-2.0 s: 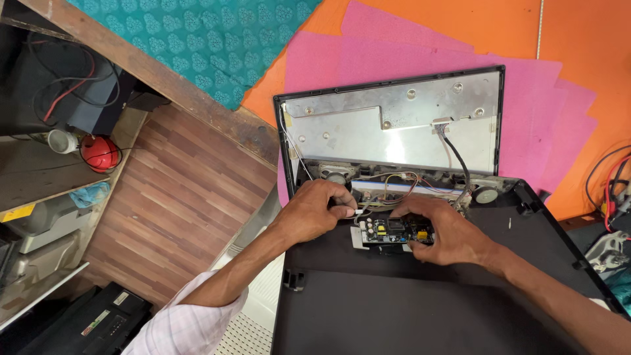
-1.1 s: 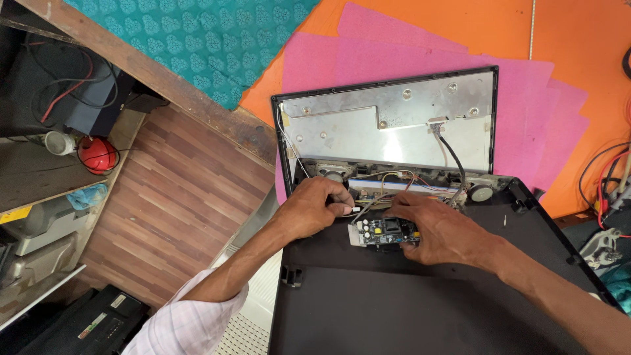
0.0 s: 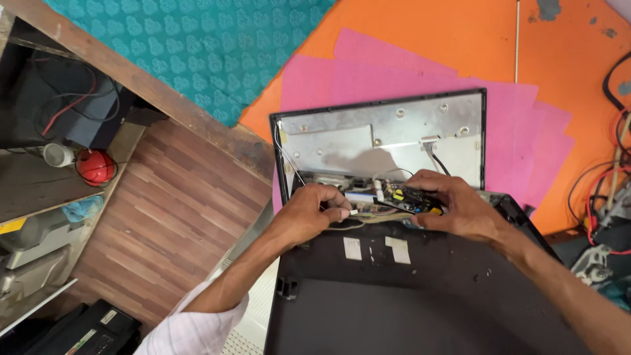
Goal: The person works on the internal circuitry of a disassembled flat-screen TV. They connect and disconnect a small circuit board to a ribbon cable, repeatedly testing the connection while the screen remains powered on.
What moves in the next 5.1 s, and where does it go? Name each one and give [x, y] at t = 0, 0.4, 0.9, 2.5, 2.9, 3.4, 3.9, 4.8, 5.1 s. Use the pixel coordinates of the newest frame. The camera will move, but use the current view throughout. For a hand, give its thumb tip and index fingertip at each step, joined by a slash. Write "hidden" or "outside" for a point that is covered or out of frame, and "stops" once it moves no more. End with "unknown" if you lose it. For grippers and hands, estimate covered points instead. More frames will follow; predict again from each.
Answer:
thin wire with white connector: [353, 212] [371, 196] [377, 193] [375, 201] stops
left hand: [349, 211]/[348, 211] [367, 199]/[365, 199] [371, 191]/[373, 192] [369, 197]/[371, 198] stops
right hand: [414, 224]/[395, 196] [408, 219]/[402, 182] stops

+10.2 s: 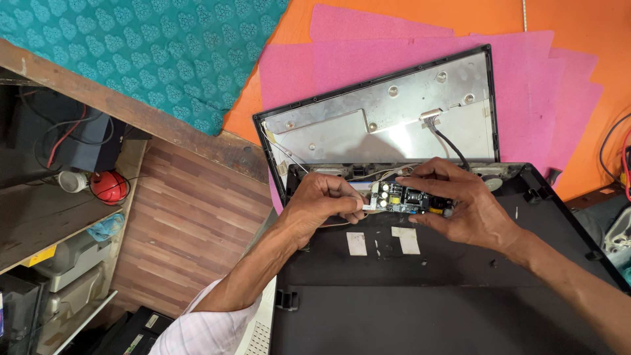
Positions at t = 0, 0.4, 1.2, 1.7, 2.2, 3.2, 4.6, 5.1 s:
thin wire with white connector: [367, 207] [366, 207] [366, 210] [366, 209] [367, 209] [366, 213] [374, 218] [373, 216]
left hand: [359, 203]/[362, 204] [361, 205]/[361, 205] [360, 205]/[360, 206] [361, 205]/[361, 205] [361, 207]/[363, 205] [361, 212]/[362, 210] [365, 220]/[367, 216] [364, 216]/[366, 215]
right hand: [415, 227]/[397, 181] [415, 229]/[397, 183] [413, 230]/[396, 184] [413, 231]/[396, 185] [415, 228]/[396, 184] [419, 230]/[396, 186] [418, 226]/[410, 192] [416, 227]/[408, 190]

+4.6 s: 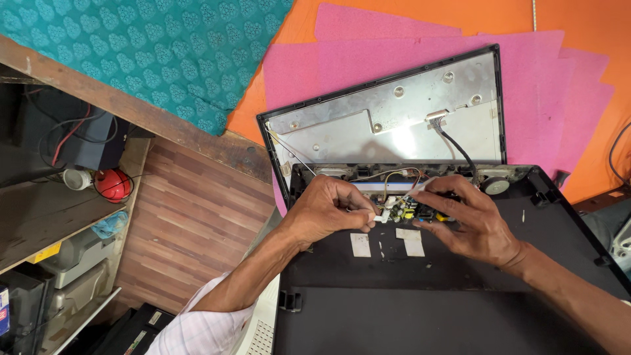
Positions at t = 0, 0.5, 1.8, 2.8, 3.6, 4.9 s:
thin wire with white connector: [379, 218] [377, 216] [374, 206] stops
left hand: [369, 220]/[371, 216] [368, 216]/[370, 215] [367, 202]/[368, 204] stops
right hand: [422, 226]/[414, 192] [420, 228]/[412, 190] [411, 227]/[396, 185] [420, 227]/[403, 183] [420, 227]/[401, 184] [422, 228]/[399, 186]

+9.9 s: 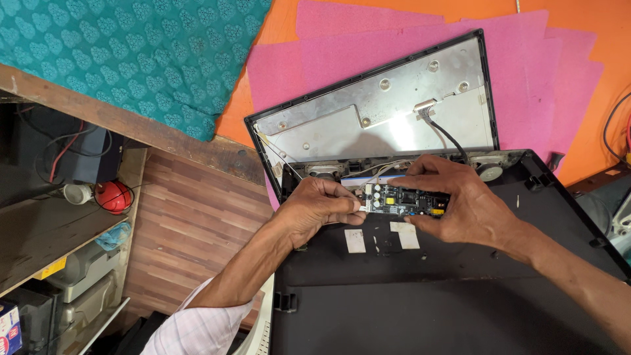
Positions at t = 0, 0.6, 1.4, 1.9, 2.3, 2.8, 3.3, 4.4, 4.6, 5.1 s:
small black circuit board: [406, 201] [409, 201] [410, 188] [386, 176] [386, 176] [386, 176] [386, 176] [386, 176] [386, 176] [394, 181]
thin wire with white connector: [363, 208] [364, 207] [364, 201] [363, 201] [367, 202] [368, 208] [367, 207] [365, 203] [355, 192] [355, 191]
left hand: [356, 204]/[357, 203] [356, 203]/[357, 204] [357, 198]/[360, 200] [356, 197]/[360, 199] [360, 204]/[364, 203] [365, 207]/[366, 208] [363, 208]/[365, 208] [359, 203]/[361, 202] [350, 192]/[352, 192] [351, 190]/[351, 193]
right hand: [414, 222]/[387, 183] [415, 226]/[391, 185] [410, 210]/[396, 168] [379, 215]/[378, 187] [377, 206]/[374, 197] [375, 202]/[373, 199] [375, 206]/[371, 203] [374, 209]/[374, 199] [386, 201]/[391, 156] [401, 200]/[396, 166]

